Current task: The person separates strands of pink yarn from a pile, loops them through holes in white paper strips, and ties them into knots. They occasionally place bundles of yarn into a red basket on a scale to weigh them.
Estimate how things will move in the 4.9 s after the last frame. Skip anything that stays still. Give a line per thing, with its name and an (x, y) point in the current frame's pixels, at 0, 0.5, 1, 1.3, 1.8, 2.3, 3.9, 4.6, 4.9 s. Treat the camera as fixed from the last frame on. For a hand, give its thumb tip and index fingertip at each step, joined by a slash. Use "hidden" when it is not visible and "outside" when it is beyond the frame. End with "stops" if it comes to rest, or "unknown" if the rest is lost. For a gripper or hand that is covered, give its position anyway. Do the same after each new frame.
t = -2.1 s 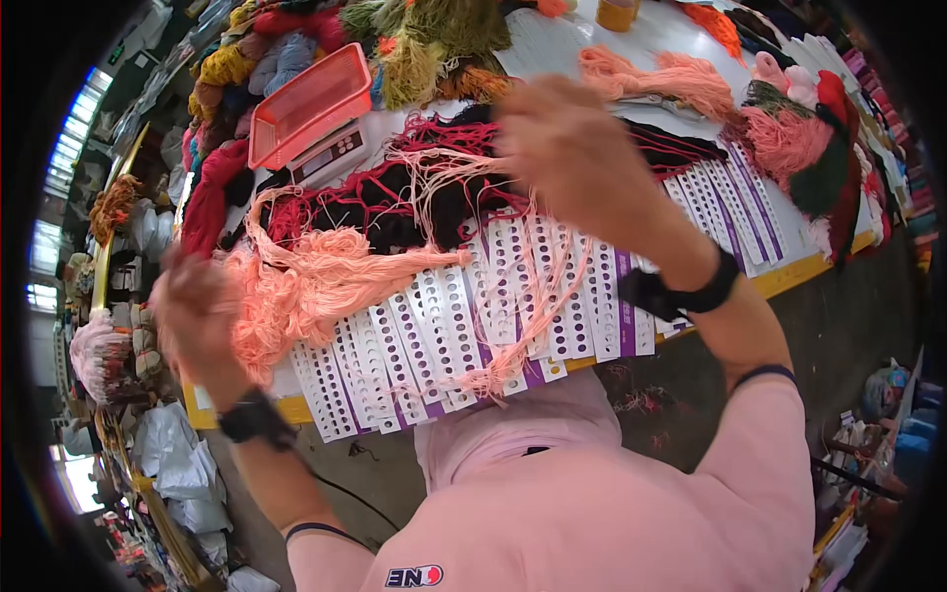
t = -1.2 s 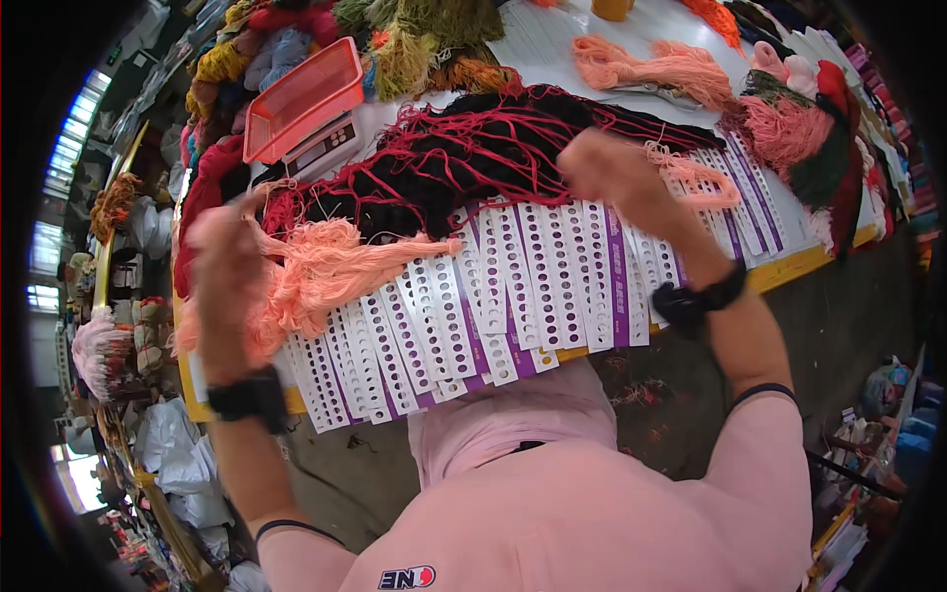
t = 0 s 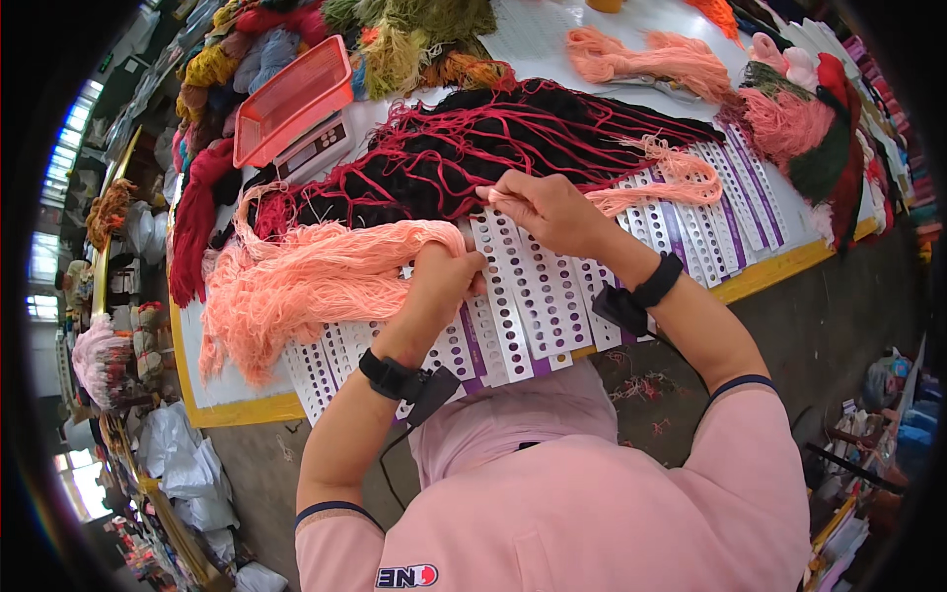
large pink yarn bundle: (308, 278) (307, 278) (305, 277) (306, 282) (310, 278) (310, 276) (301, 288) (248, 305) (298, 282)
small bunch of pink yarn strands: (669, 186) (661, 185) (660, 185) (659, 185) (655, 195) (651, 195) (613, 207) (393, 263) (424, 252)
white and purple paper strip with holes: (507, 296) (509, 308) (512, 316) (508, 316) (508, 314) (511, 317) (515, 321) (505, 319) (498, 319)
left hand: (486, 261)/(483, 253) (482, 247)/(478, 249) (476, 250)/(474, 247) (479, 246)/(482, 245) (454, 242)/(462, 258) (445, 241)/(462, 237) (457, 256)/(462, 241) (293, 280)/(291, 263) (465, 255)/(457, 252)
right hand: (497, 202)/(500, 202) (493, 227)/(499, 229) (489, 240)/(499, 238) (488, 238)/(498, 233) (488, 251)/(496, 234) (490, 249)/(499, 233) (493, 248)/(509, 239) (491, 247)/(488, 237) (479, 261)/(481, 245)

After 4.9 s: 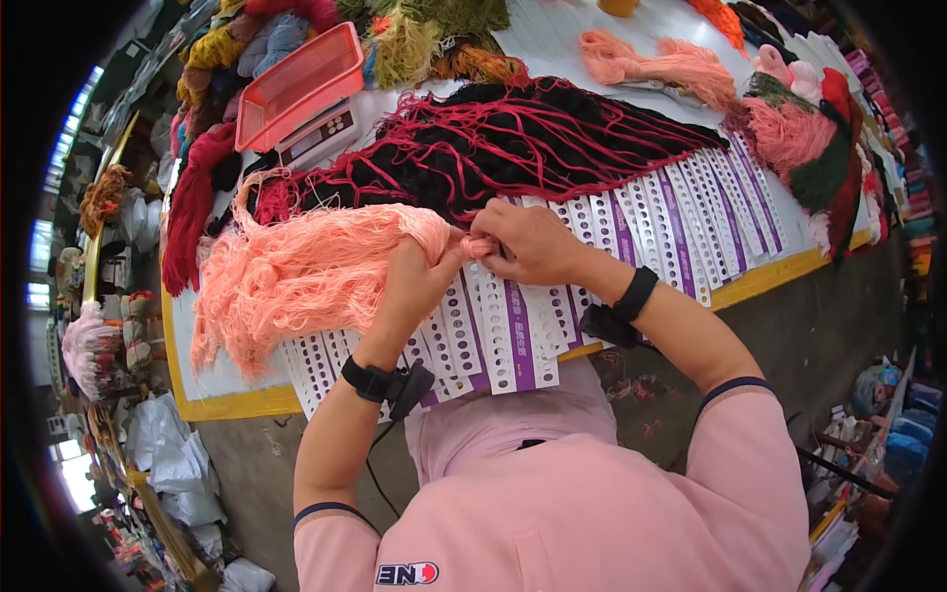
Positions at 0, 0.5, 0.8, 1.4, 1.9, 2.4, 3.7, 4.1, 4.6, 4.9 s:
large pink yarn bundle: (303, 269) (307, 268) (299, 263) (261, 281) (288, 277) (280, 281) (259, 293) (267, 300) (245, 281) (246, 275)
small bunch of pink yarn strands: (436, 244) (446, 254) (412, 265) (408, 255) hidden hidden hidden hidden hidden hidden
small bunch of pink yarn strands: hidden hidden hidden hidden hidden hidden (446, 165) (558, 153) (423, 22) (344, 56)
white and purple paper strip with holes: (507, 315) (533, 322) (534, 318) (529, 309) stops
left hand: (477, 249)/(469, 246) (450, 263)/(431, 267) (346, 277)/(335, 291) (203, 217)/(190, 238) (380, 214)/(420, 199) (406, 250)/(399, 209) (142, 343)/(145, 350) (124, 384)/(119, 373) (284, 202)/(289, 202) (307, 211)/(315, 215)
right hand: (491, 256)/(494, 240) (499, 252)/(501, 240) (500, 261)/(493, 232) (502, 238)/(502, 223) (416, 246)/(412, 246) (425, 250)/(425, 252) (575, 114)/(581, 136) (726, 93)/(731, 96) unknown

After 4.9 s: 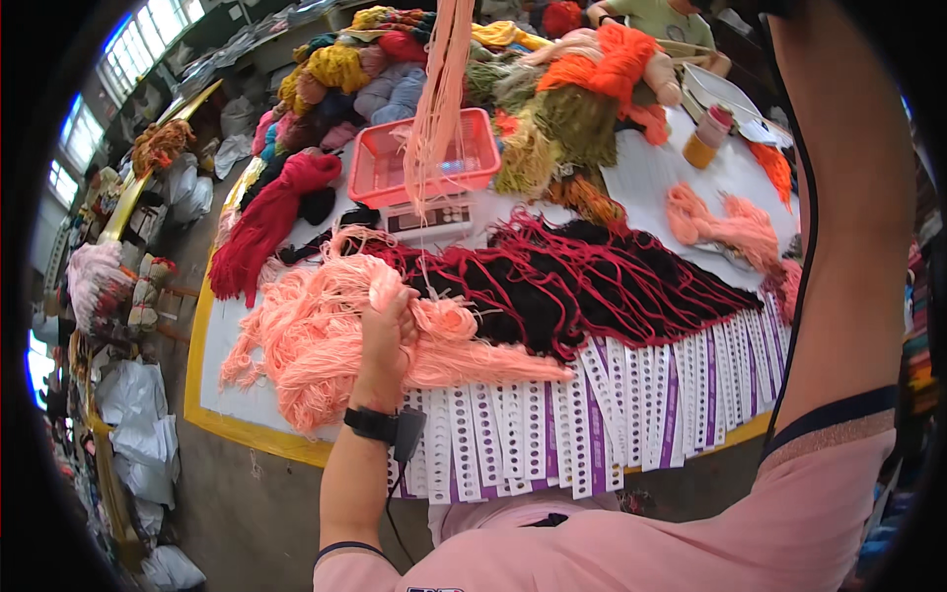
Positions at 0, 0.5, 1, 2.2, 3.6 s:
large pink yarn bundle: (326, 326) (327, 324) (328, 326) (324, 329) (381, 366)
small bunch of pink yarn strands: (523, 180) (428, 157) (420, 167) (429, 167) (649, 308)
left hand: (405, 288)/(412, 294) (413, 293)/(421, 298) (410, 295)/(419, 298) (404, 289)/(412, 293) (498, 325)/(527, 315)

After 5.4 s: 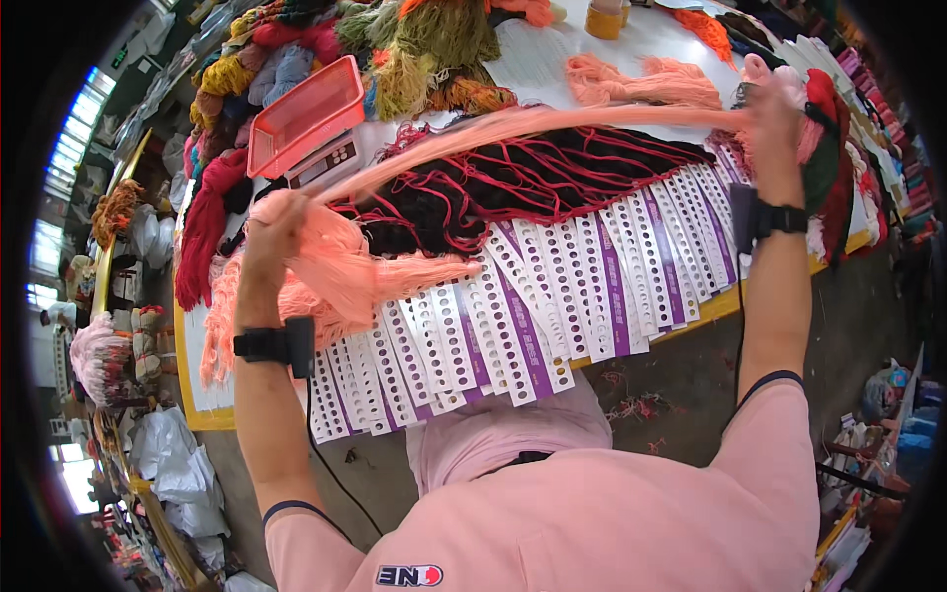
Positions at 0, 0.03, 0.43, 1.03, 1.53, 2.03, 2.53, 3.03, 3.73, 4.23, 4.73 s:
large pink yarn bundle: (303, 274) (300, 277) (317, 297) (324, 289) (323, 290) (325, 293) (323, 290) (329, 284) (320, 295) (321, 291) (343, 294)
small bunch of pink yarn strands: (533, 121) (546, 118) (646, 170) (647, 175) (647, 175) (640, 182) stops
white and purple paper strip with holes: (533, 292) (533, 292) (533, 292) (528, 310) (530, 319) (527, 321) (527, 321) (532, 322) stops
left hand: (306, 202)/(317, 190) (300, 203)/(310, 192) (475, 254)/(483, 251) (500, 264)/(496, 253) (495, 258)/(498, 254) (469, 252)/(468, 259) (470, 241)/(480, 244) (472, 257)/(492, 248) (474, 256)/(480, 255) (471, 252)/(473, 254) (511, 298)/(515, 267)
right hand: (761, 69)/(757, 85) (766, 73)/(761, 87) (519, 225)/(526, 242) (511, 239)/(520, 247) (504, 247)/(511, 245) (504, 252)/(514, 245) (508, 258)/(513, 244) (508, 249)/(512, 236) (510, 242)/(512, 233) (508, 244)/(511, 235) (510, 230)/(510, 229)

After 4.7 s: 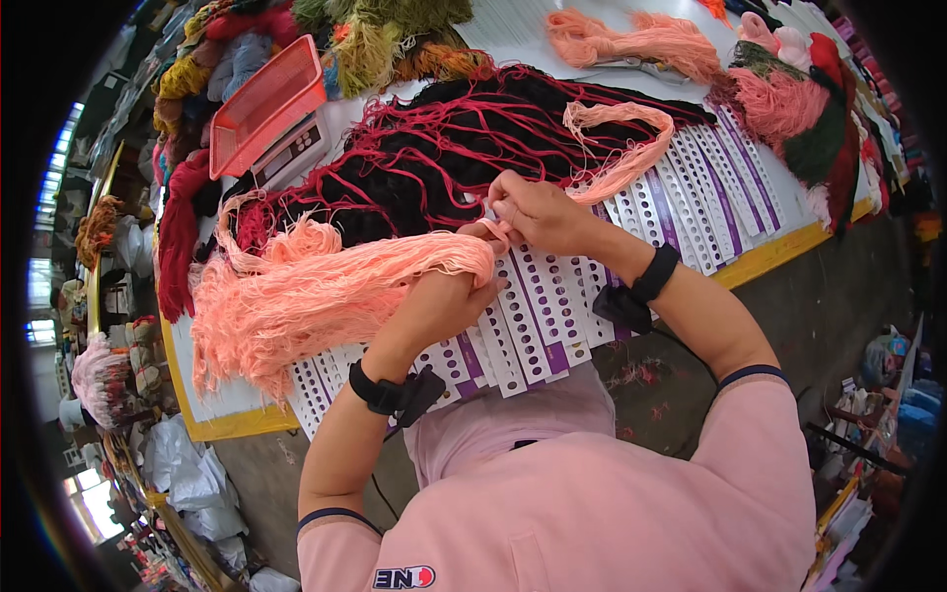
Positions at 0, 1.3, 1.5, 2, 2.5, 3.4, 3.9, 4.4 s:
large pink yarn bundle: (318, 293) (286, 280) (293, 274) (282, 279) (245, 309) (258, 312) (248, 319) (257, 326)
small bunch of pink yarn strands: (636, 148) (404, 225) (413, 223) (416, 252) (377, 260) hidden hidden hidden
small bunch of pink yarn strands: hidden hidden hidden hidden hidden hidden (399, 251) (480, 162)
left hand: (501, 281)/(504, 247) (441, 234)/(450, 230) (456, 237)/(463, 230) (409, 240)/(412, 236) (221, 234)/(235, 225) (381, 268)/(384, 226) (341, 263)/(350, 253) (137, 394)/(140, 392)
right hand: (496, 205)/(497, 203) (491, 236)/(488, 225) (489, 232)/(488, 222) (491, 248)/(488, 222) (483, 246)/(483, 225) (398, 262)/(404, 258) (407, 243)/(404, 244) (638, 85)/(645, 92)

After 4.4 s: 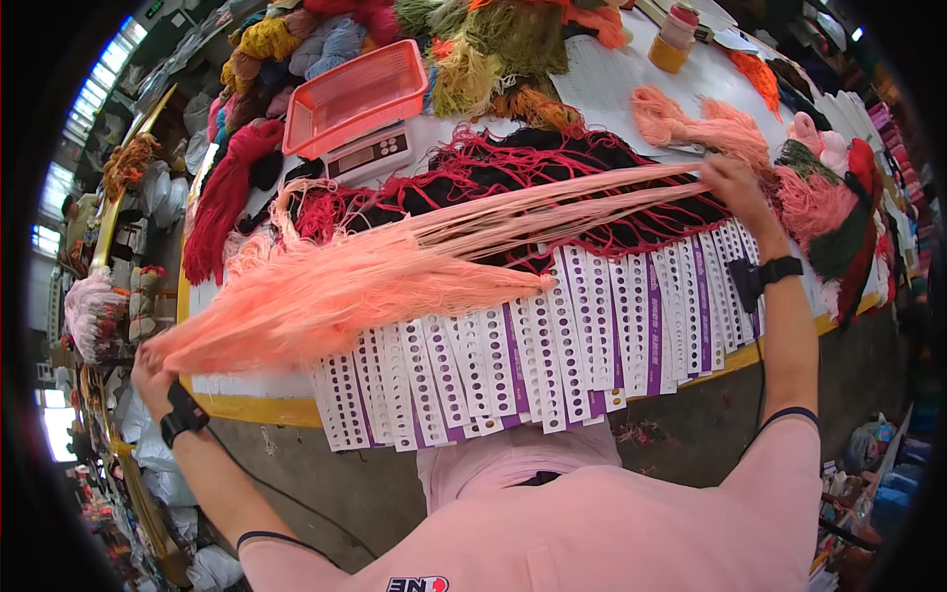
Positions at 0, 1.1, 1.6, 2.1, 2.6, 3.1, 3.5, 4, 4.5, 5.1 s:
large pink yarn bundle: (303, 303) (295, 280) (290, 277) (313, 286) (306, 290) (290, 284) (292, 285) (290, 284) (278, 289) (296, 305)
small bunch of pink yarn strands: (562, 207) (319, 33) (369, 104) (369, 104) (369, 104) (369, 104) (369, 104) (370, 103) (539, 80) (546, 177)
left hand: (162, 331)/(166, 331) (380, 231)/(387, 238) (367, 232)/(373, 239) (404, 206)/(409, 226) (400, 211)/(405, 223) (381, 222)/(386, 228) (380, 228)/(385, 236) (378, 227)/(385, 234) (351, 204)/(380, 203) (396, 247)/(436, 230)
right hand: (717, 168)/(721, 175) outside (434, 106)/(427, 86) (475, 88)/(470, 66) (496, 162)/(503, 173) (461, 173)/(474, 188) (443, 116)/(428, 80) (424, 102)/(419, 84) (676, 95)/(658, 110) (421, 278)/(438, 283)

